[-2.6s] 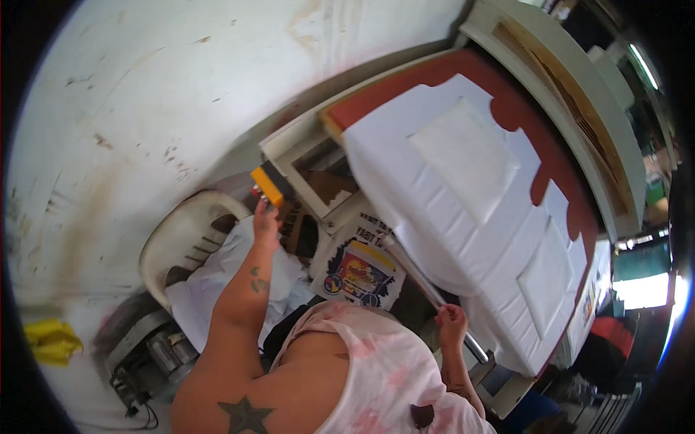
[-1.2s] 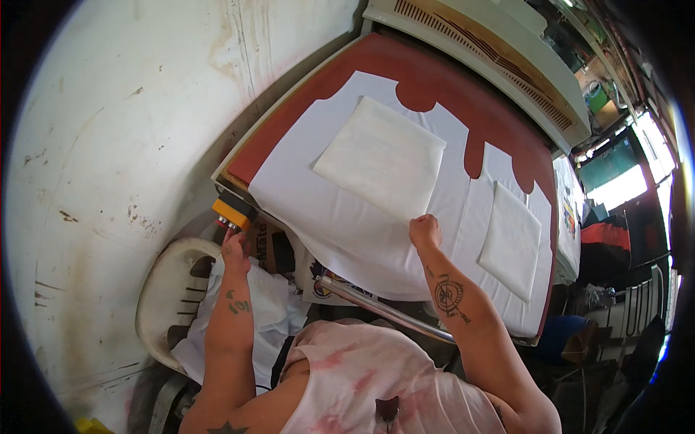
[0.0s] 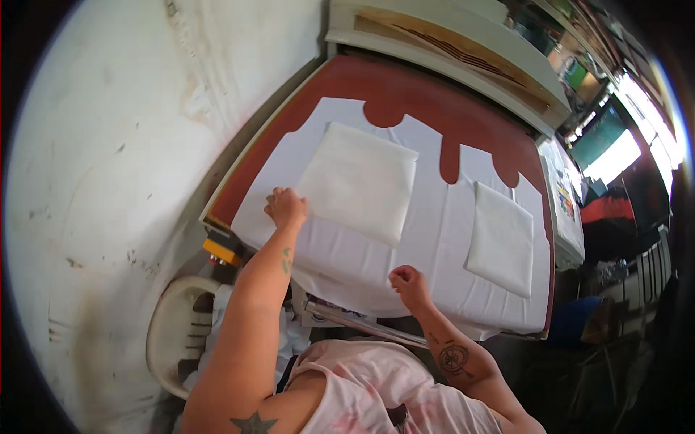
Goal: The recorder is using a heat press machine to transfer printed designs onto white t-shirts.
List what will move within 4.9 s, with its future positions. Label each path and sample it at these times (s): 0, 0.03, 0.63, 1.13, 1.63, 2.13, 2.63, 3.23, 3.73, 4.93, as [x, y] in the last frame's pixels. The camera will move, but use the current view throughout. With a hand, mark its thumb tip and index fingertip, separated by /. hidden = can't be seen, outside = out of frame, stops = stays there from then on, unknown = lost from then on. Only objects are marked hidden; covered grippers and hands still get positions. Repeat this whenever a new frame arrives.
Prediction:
white transfer paper sheet: [361, 181] [364, 180] [374, 196] [485, 233] [498, 246] [510, 255] [504, 287] [514, 393] [489, 336] [466, 338]
white transfer paper sheet: [502, 239] [502, 239] [502, 239] [502, 239] [485, 239] [493, 249] [482, 286] [490, 402] [476, 332] [452, 336]
left hand: [299, 197]/[289, 194] [302, 197]/[292, 194] [320, 213]/[310, 207] [447, 247]/[434, 237] [460, 254]/[444, 247] [472, 264]/[465, 262] [443, 287]/[439, 285] [429, 285]/[426, 283] [449, 275]/[444, 268] [406, 277]/[402, 269]
right hand: [394, 273]/[394, 273] [390, 273]/[390, 274] [394, 247]/[388, 250] [516, 273]/[516, 271] [518, 296]/[519, 293] [533, 293]/[528, 286] [511, 331]/[509, 325] [505, 403]/[505, 398] [488, 327]/[487, 323] [464, 335]/[462, 343]

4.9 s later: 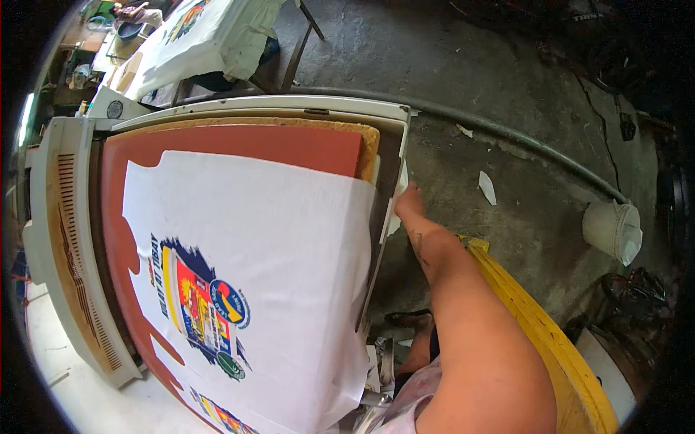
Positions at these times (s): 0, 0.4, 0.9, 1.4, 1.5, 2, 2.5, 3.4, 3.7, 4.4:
white printed shirt panel: [228, 414] [228, 414] [228, 414] [240, 427] outside outside [52, 321] [209, 290] stops
right hand: [396, 196]/[410, 190] [437, 226]/[439, 216] [308, 417]/[308, 409] outside outside unknown

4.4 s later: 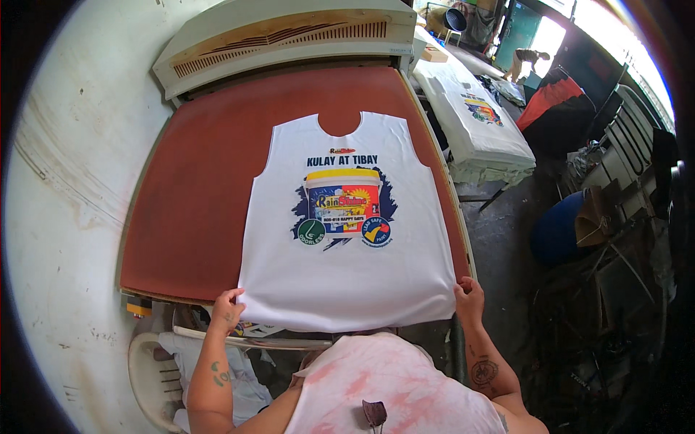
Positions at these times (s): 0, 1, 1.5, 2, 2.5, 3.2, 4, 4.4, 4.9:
white printed shirt panel: [343, 212] [463, 234] [544, 242] [546, 200] [508, 123] [481, 100] [472, 113] [486, 63] [474, 112]
white printed shirt panel: [343, 215] [521, 215] [575, 236] [567, 190] [519, 118] [494, 96] [485, 112] [496, 63] [486, 107]
left hand: [243, 303]/[241, 290] [291, 212]/[296, 197] [515, 169]/[518, 165] [526, 147]/[525, 140] [489, 62]/[483, 58] [467, 103]/[462, 95] [457, 96]/[455, 95] [470, 43]/[465, 39] [465, 129]/[460, 124]
right hand: [456, 286]/[459, 282] [601, 260]/[601, 257] [635, 245]/[635, 240] [616, 186]/[614, 180] [573, 94]/[569, 90] [536, 120]/[535, 115] [525, 113]/[523, 113] [546, 71]/[543, 69] [528, 143]/[527, 139]

